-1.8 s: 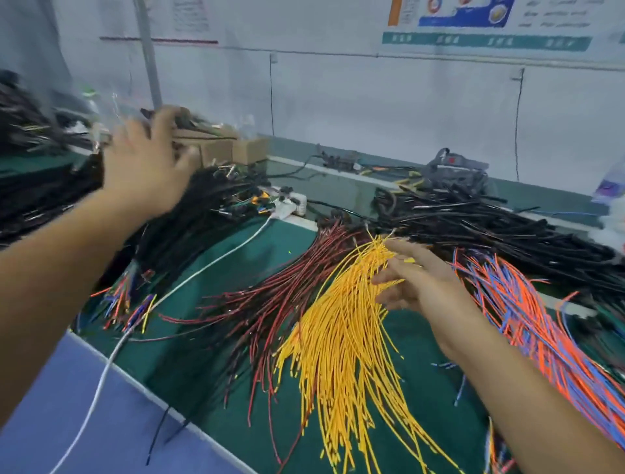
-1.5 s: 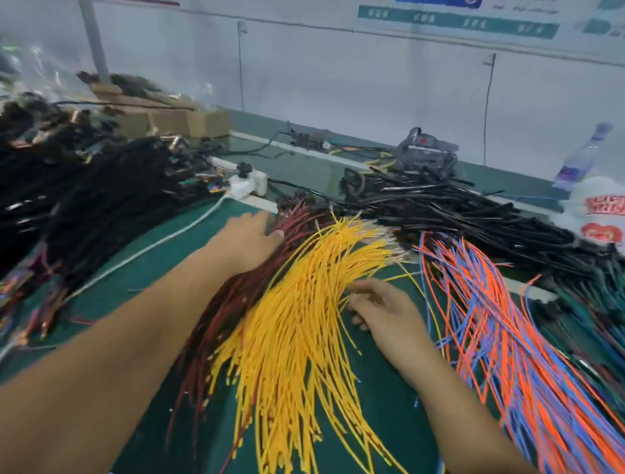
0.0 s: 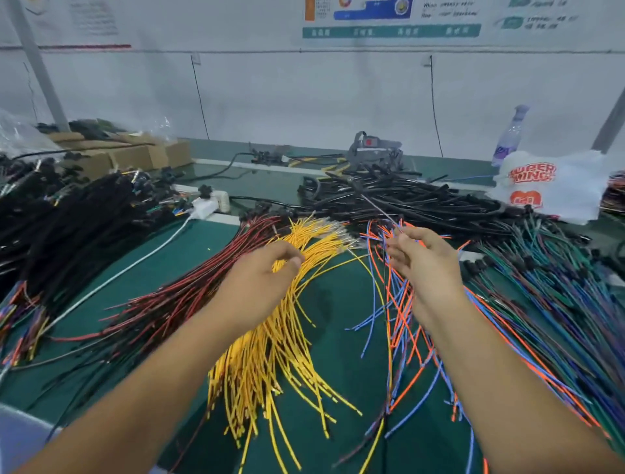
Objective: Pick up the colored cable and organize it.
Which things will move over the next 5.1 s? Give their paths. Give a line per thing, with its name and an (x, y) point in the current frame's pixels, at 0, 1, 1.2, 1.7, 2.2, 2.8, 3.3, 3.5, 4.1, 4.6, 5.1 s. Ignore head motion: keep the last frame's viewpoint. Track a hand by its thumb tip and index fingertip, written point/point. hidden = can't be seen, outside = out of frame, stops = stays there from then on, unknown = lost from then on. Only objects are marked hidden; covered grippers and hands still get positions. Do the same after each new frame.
bunch of multicolored wires with connectors: (395, 293) (396, 315) (398, 315) (392, 316) (385, 297) (376, 287) (383, 303) (384, 297) (334, 295) (340, 294) (354, 296)
left hand: (300, 256)/(307, 260) (325, 259)/(318, 260) (322, 260)/(323, 264) (329, 240)/(336, 249) (359, 241)/(378, 251) (372, 246)/(390, 244) (391, 273)/(404, 287) (379, 260)/(389, 276) (340, 252)/(352, 257) (344, 242)/(356, 251) (347, 241)/(364, 239)
right hand: (399, 237)/(398, 231) (405, 254)/(384, 265) (403, 256)/(390, 264) (395, 254)/(386, 264) (390, 254)/(383, 262) (382, 256)/(383, 281) (413, 249)/(397, 254) (419, 244)/(401, 251) (400, 245)/(392, 242) (404, 222)/(408, 221) (357, 239)/(347, 241)

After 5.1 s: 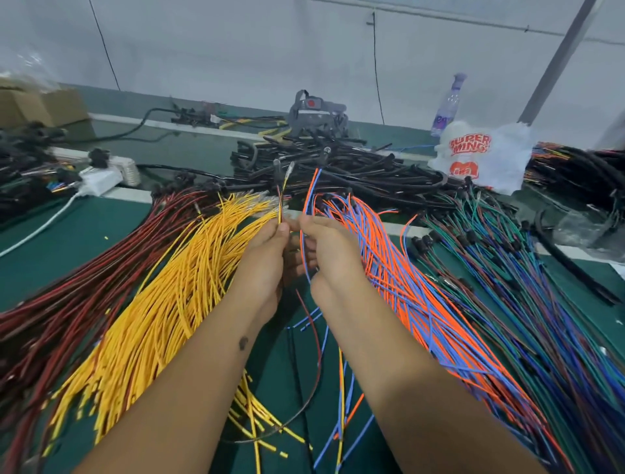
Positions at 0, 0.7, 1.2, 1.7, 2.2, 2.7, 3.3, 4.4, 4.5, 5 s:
bunch of multicolored wires with connectors: (298, 288) (284, 296) (276, 244) (299, 259) (354, 336) (351, 332) (352, 327) (349, 333) stops
left hand: (287, 223)/(307, 221) (285, 228)/(296, 226) (251, 125)/(258, 129) (331, 189)/(337, 204) (404, 251)/(412, 264) (393, 252)/(393, 270) (398, 253)/(392, 274) stops
right hand: (299, 221)/(287, 222) (281, 240)/(265, 226) (259, 240)/(261, 251) (330, 276)/(340, 304) (464, 307)/(493, 314) (554, 229)/(556, 241) (513, 303)/(519, 299) (455, 293)/(465, 282) (457, 290)/(469, 288) (463, 296)/(473, 287)

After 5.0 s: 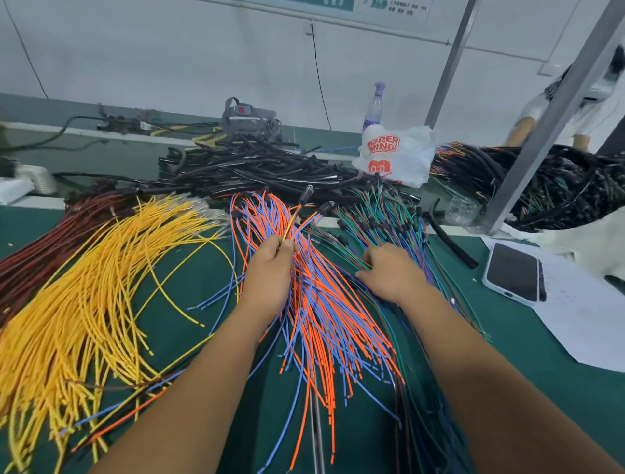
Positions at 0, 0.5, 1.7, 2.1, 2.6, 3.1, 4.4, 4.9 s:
bunch of multicolored wires with connectors: (249, 308) (249, 308) (248, 307) (245, 310) (276, 295) (340, 321) (258, 275) (331, 275)
left hand: (286, 238)/(287, 257) (287, 239)/(289, 257) (286, 240)/(290, 259) (282, 238)/(294, 255) (296, 226)/(304, 237) (366, 258)/(375, 265) (275, 189)/(282, 187) (366, 199)/(367, 207)
right hand: (356, 271)/(367, 263) (396, 212)/(402, 215) (422, 180)/(416, 201) (393, 195)/(398, 221) (447, 200)/(424, 211) (435, 207)/(427, 232) (449, 209)/(466, 226) (400, 232)/(406, 226)

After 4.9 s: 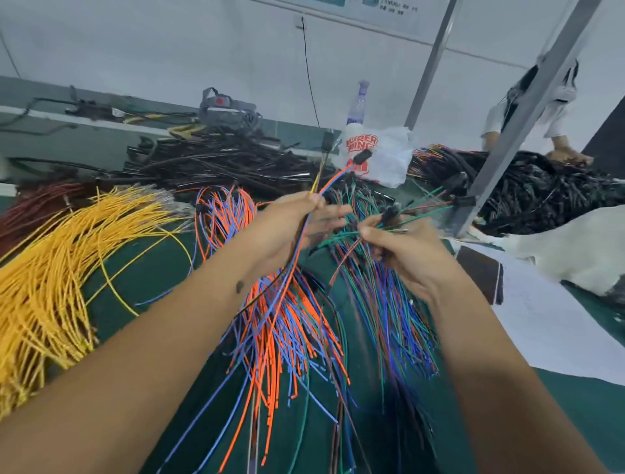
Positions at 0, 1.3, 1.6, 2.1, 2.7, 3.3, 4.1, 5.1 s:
bunch of multicolored wires with connectors: (285, 274) (201, 289) (187, 275) (162, 283) (189, 290) (293, 183) (307, 241) (298, 249)
left hand: (324, 197)/(323, 206) (243, 220)/(247, 230) (211, 176)/(221, 191) (158, 197)/(179, 210) (200, 241)/(212, 259) (176, 217)/(170, 240) (192, 260)/(181, 266) (102, 198)/(158, 200)
right hand: (359, 232)/(362, 227) (551, 130)/(555, 140) (320, 159)/(284, 174) (163, 158)/(128, 156) (199, 175)/(185, 197) (308, 149)/(296, 149) (232, 222)/(214, 247) (209, 224)/(199, 244)

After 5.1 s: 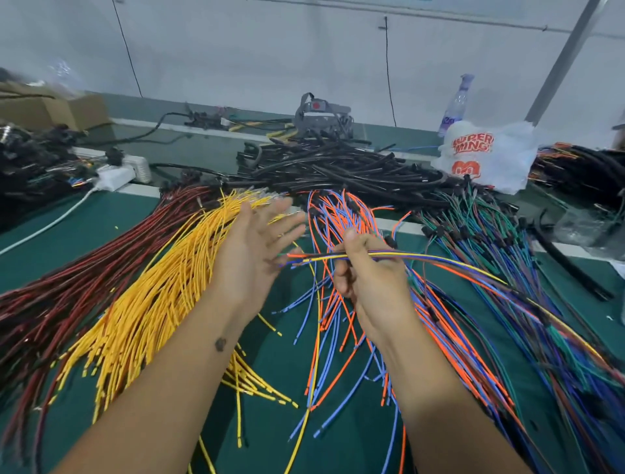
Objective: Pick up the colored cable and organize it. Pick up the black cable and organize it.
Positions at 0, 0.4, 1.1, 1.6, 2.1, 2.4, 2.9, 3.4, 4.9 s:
bunch of multicolored wires with connectors: (454, 266) (451, 266) (465, 276) (459, 288) (464, 286) (472, 286) (479, 280) (477, 282) (476, 286)
black cable sleeve: hidden hidden hidden hidden (336, 186) (212, 109) (203, 235) (202, 231) (181, 235)
left hand: (248, 201)/(294, 204) (290, 207)/(321, 205) (312, 256)/(318, 255) (300, 191)/(304, 175) (291, 189)/(297, 180) (268, 185)/(268, 183) (305, 228)/(306, 223) (311, 233)/(310, 231) (319, 249)/(313, 231)
right hand: (345, 231)/(337, 252) (333, 230)/(314, 249) (313, 254)/(313, 257) (308, 258)/(314, 261) (310, 257)/(315, 260) (313, 254)/(318, 256) (346, 233)/(347, 234) (343, 234)/(344, 236) (342, 233)/(340, 239)

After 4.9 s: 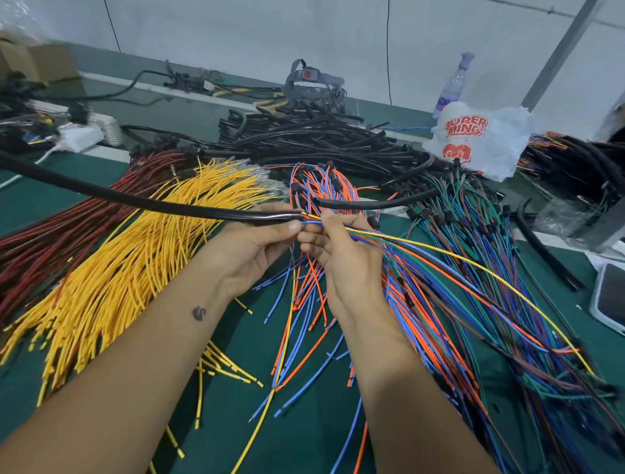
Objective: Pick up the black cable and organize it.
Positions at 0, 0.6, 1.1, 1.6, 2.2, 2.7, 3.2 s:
bunch of multicolored wires with connectors: (454, 272) (455, 271) (451, 272) (444, 287) (448, 288) (450, 298) (449, 292)
black cable sleeve: (142, 203) (155, 195) (154, 194) (177, 199) (172, 179) (146, 185) (199, 189)
left hand: (296, 226)/(291, 206) (294, 233)/(298, 219) (292, 227)/(294, 215) (288, 217)/(289, 214) (291, 222)/(293, 210) (289, 221)/(295, 207) (296, 225)/(300, 225)
right hand: (322, 210)/(319, 217) (323, 211)/(320, 221) (321, 211)/(317, 218) (307, 218)/(308, 221) (310, 221)/(313, 224) stops

